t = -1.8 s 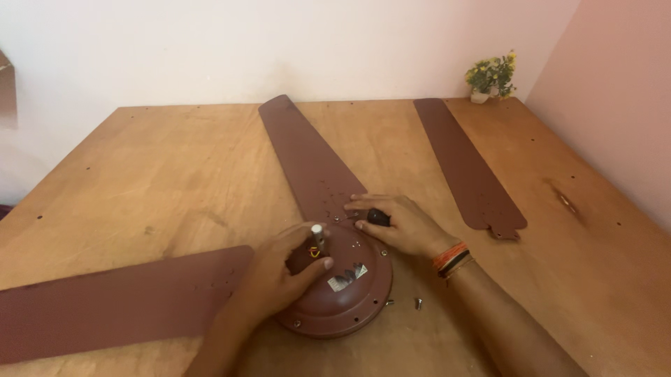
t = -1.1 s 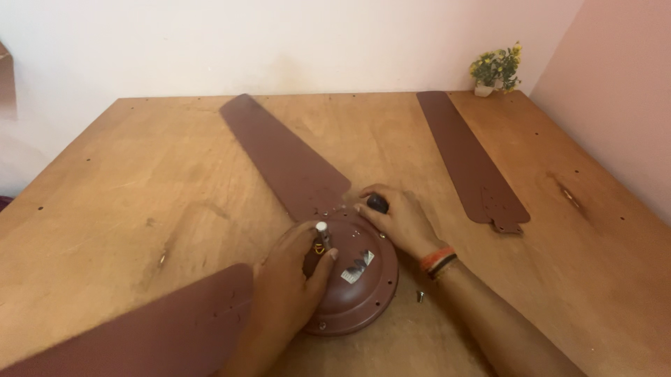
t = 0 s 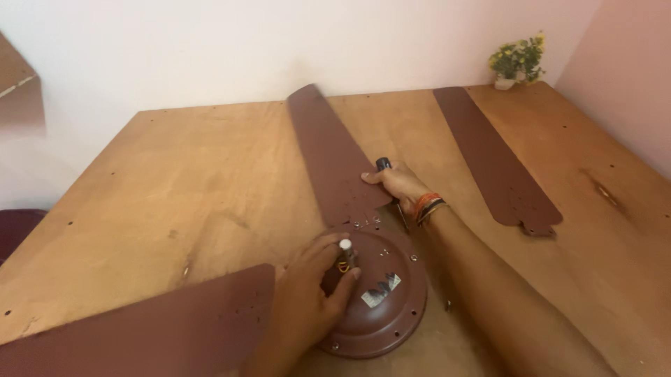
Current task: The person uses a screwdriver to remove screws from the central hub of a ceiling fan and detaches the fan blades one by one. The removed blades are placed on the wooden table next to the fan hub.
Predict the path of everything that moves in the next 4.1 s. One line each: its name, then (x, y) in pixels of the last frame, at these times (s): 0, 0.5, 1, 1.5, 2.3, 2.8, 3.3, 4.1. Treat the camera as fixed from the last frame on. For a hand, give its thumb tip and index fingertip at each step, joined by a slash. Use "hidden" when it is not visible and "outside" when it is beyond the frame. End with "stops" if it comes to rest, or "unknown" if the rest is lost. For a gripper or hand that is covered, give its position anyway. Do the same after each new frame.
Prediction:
black-handled screwdriver: (390, 183) (440, 217) (454, 243) (462, 255) (459, 253) (488, 231) (474, 233) (410, 195)
round brown ceiling fan hub: (363, 293) (363, 299) (364, 306) (365, 309) (352, 307) (352, 307) (361, 306) (364, 308)
brown fan blade: (335, 156) (417, 164) (464, 179) (478, 203) (482, 200) (474, 203) (484, 199) (484, 199)
left hand: (354, 276)/(344, 248) (355, 279)/(353, 244) (360, 282)/(358, 251) (394, 282)/(356, 240) (444, 290)/(401, 256) (451, 289)/(405, 255) (377, 281)/(353, 247) (373, 281)/(361, 257)
right hand: (364, 176)/(363, 176) (414, 195)/(421, 196) (436, 213)/(439, 213) (446, 225)/(452, 228) (444, 223)/(453, 231) (464, 212)/(476, 227) (519, 182)/(492, 196) (440, 141)/(410, 169)

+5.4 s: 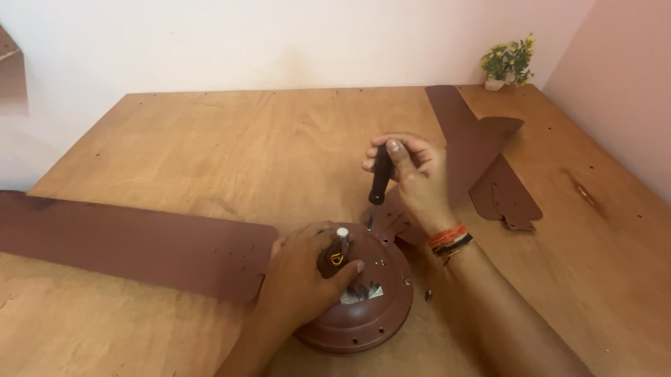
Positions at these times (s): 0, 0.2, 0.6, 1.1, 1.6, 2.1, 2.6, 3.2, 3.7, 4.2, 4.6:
black-handled screwdriver: (380, 184) (383, 184) (387, 184) (374, 190) (366, 193) (374, 186) (381, 183) stops
right hand: (392, 140)/(378, 141) (401, 137)/(384, 145) (403, 135)/(386, 151) (379, 139)/(371, 148) (372, 148)/(361, 157) (364, 156)/(377, 146) (373, 158)/(380, 142) (368, 179)/(376, 137) (361, 187)/(380, 141) (367, 185)/(374, 138) (374, 181)/(370, 137)

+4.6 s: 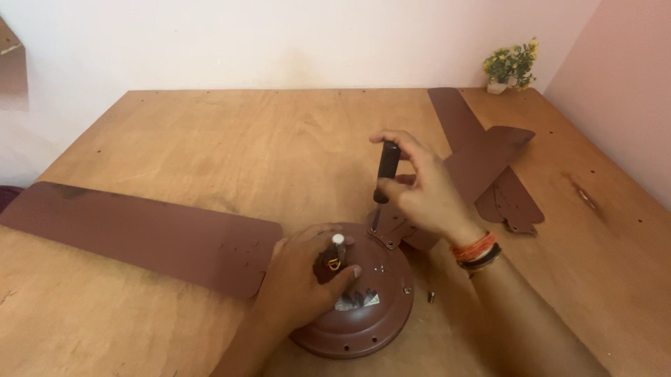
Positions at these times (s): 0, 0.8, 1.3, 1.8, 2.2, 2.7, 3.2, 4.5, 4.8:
right hand: (377, 182)/(373, 139) (379, 176)/(379, 137) (379, 170)/(382, 126) (380, 171)/(374, 133) (381, 174)/(380, 128) (375, 171)/(379, 136) (380, 165)/(385, 127) (380, 165)/(390, 128) (376, 167)/(397, 127)

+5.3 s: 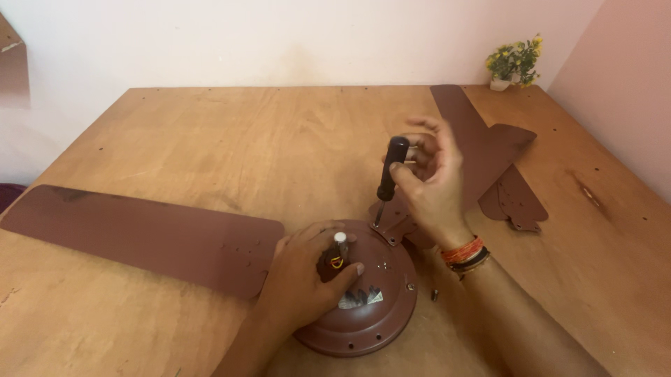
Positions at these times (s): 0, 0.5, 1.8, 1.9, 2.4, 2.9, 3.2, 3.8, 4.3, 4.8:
right hand: (392, 162)/(401, 125) (386, 165)/(396, 131) (381, 171)/(384, 133) (370, 174)/(383, 136) (378, 171)/(386, 126) (384, 168)/(382, 127) (385, 170)/(379, 125) (380, 168)/(380, 127) (381, 167)/(375, 127) (376, 168)/(381, 131)

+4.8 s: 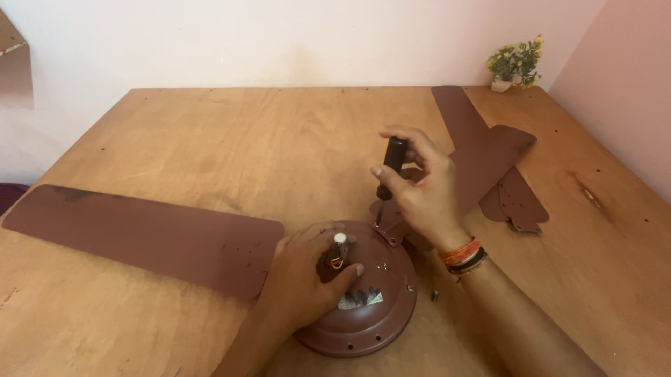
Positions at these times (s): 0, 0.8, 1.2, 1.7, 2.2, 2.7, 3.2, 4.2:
black-handled screwdriver: (389, 177) (393, 178) (389, 173) (391, 177) (390, 171) (406, 167) (381, 202) (377, 214)
right hand: (378, 168)/(383, 132) (373, 172)/(389, 147) (377, 172)/(400, 123) (390, 167)/(383, 146) (376, 171)/(380, 146) (381, 175)/(389, 176) (370, 222)/(380, 216) (383, 225)/(387, 217)

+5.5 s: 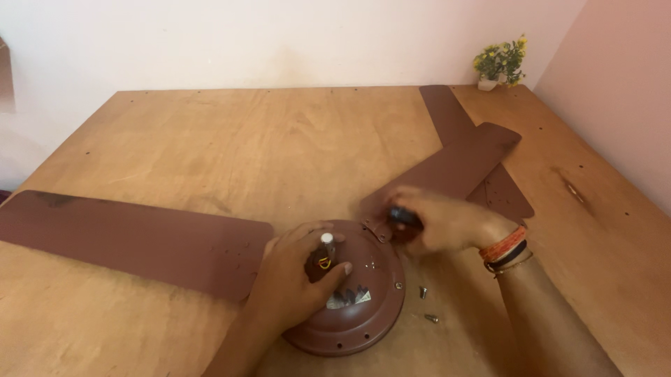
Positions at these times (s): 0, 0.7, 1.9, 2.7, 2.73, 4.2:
black-handled screwdriver: (404, 217) (407, 235) (485, 206) (420, 276) (422, 273) (489, 162)
round brown ceiling fan hub: (341, 289) (341, 291) (342, 288) (331, 279) stops
brown fan blade: (445, 176) (429, 168) (443, 150) (446, 156) stops
left hand: (346, 268)/(338, 238) (346, 269)/(337, 240) (343, 261)/(344, 248) (331, 253)/(329, 246) (331, 253)/(329, 246) (330, 247)/(331, 232)
right hand: (404, 252)/(391, 217) (420, 241)/(392, 224) (491, 220)/(474, 206) (419, 301)/(414, 300) (419, 296)/(414, 296) (548, 133)/(493, 155)

